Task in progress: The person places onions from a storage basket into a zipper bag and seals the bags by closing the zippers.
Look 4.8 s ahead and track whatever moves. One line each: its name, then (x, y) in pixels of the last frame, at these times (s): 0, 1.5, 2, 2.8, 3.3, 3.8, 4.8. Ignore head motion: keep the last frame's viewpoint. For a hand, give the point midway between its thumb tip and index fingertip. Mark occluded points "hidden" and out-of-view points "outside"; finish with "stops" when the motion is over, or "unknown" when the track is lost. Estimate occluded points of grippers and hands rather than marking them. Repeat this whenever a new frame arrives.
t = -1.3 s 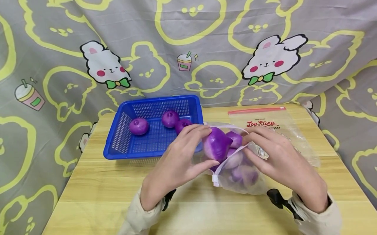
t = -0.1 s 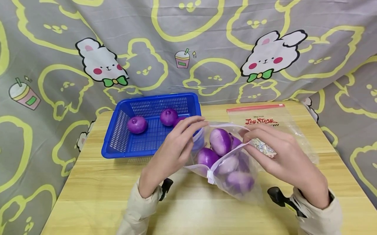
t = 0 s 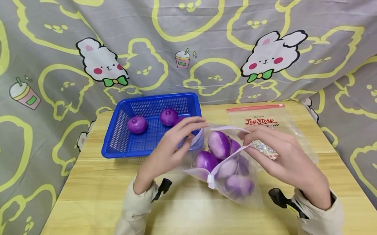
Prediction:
Berry Bunny zipper bag with lilac zipper: (229, 167) (235, 149) (231, 155) (220, 159) (222, 165) (219, 168) (219, 169)
purple onion: (219, 144) (249, 152) (243, 142) (221, 149) (228, 158) (224, 159) (221, 158)
left hand: (199, 130) (194, 132) (172, 123) (221, 137) (229, 146) (225, 148) (224, 150)
right hand: (248, 150) (279, 149) (291, 112) (232, 141) (230, 150) (230, 154) (233, 156)

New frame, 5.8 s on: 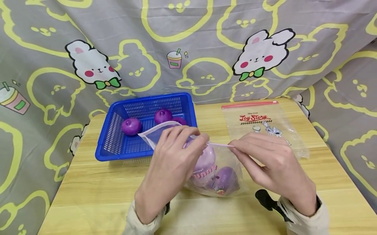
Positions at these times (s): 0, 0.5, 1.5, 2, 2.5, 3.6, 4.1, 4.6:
Berry Bunny zipper bag with lilac zipper: (206, 164) (204, 166) (196, 181) (195, 177) (194, 172) (192, 161) (194, 159) (203, 153)
purple onion: (204, 157) (202, 158) (196, 164) (195, 162) (194, 158) (200, 149) (203, 148) (206, 142)
left hand: (206, 144) (202, 141) (187, 141) (180, 139) (174, 136) (157, 133) (152, 137) (169, 141)
right hand: (232, 152) (235, 149) (237, 152) (239, 151) (240, 148) (251, 129) (253, 126) (250, 110)

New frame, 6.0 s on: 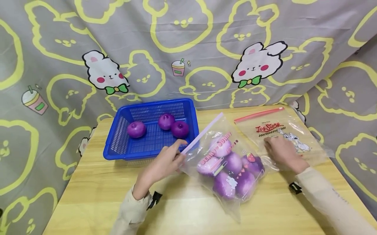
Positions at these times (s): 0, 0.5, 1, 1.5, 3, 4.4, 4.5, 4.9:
Berry Bunny zipper bag with lilac zipper: (224, 165) (230, 165) (240, 145) (250, 126) stops
Toy Story zipper bag with red zipper: (280, 136) (283, 123) (259, 124) (234, 150) (197, 137) (216, 145) (215, 147) (215, 160)
purple onion: (221, 146) (220, 148) (233, 130) (239, 122) stops
left hand: (189, 152) (218, 181) (238, 154) (198, 123) (176, 141) (184, 159) (187, 157) (199, 152)
right hand: (269, 146) (287, 120) (268, 121) (248, 169) (235, 138) (257, 153) (252, 154) (235, 157)

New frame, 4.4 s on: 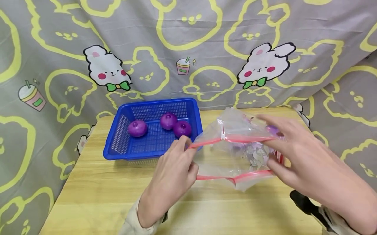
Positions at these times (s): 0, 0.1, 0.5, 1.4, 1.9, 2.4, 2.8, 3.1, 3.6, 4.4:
Toy Story zipper bag with red zipper: (237, 151) (236, 153) (234, 167) (239, 159) (235, 159) stops
left hand: (192, 162) (194, 160) (206, 155) (209, 141) (194, 127) (193, 124) (192, 123) (189, 126) (187, 132) (183, 132)
right hand: (271, 158) (265, 159) (245, 161) (247, 157) (242, 151) (242, 149) (242, 150) (240, 150) stops

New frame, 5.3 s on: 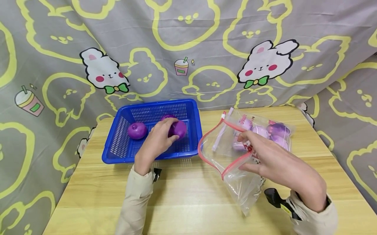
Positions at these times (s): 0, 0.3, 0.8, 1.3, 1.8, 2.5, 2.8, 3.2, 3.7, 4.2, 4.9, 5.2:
Toy Story zipper bag with red zipper: (234, 163) (234, 163) (233, 162) (230, 162) (231, 162) (231, 157) (229, 151) (229, 158) (231, 161) (225, 159) stops
purple onion: (178, 129) (179, 128) (180, 126) (184, 127) (194, 133) (225, 150) (242, 173) (240, 179) (246, 182) (241, 180) (247, 181) (248, 182)
left hand: (179, 129) (180, 128) (180, 127) (185, 128) (196, 135) (211, 147) (205, 141) (202, 144) (204, 152) (188, 132) (175, 128) (171, 128)

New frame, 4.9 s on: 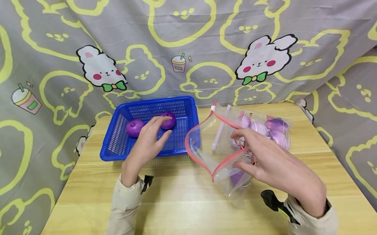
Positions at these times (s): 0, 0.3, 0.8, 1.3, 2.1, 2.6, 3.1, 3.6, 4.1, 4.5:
purple onion: (239, 177) (240, 177) (240, 178) (239, 178) (239, 179) (241, 181) (243, 183) stops
purple onion: (135, 129) (135, 129) (135, 129) (137, 128) (139, 131) (142, 134) (140, 135) (141, 131) (149, 128) (153, 126)
left hand: (171, 125) (168, 126) (153, 126) (136, 125) (138, 129) (141, 132) (139, 133) (142, 129) (150, 126) (155, 125)

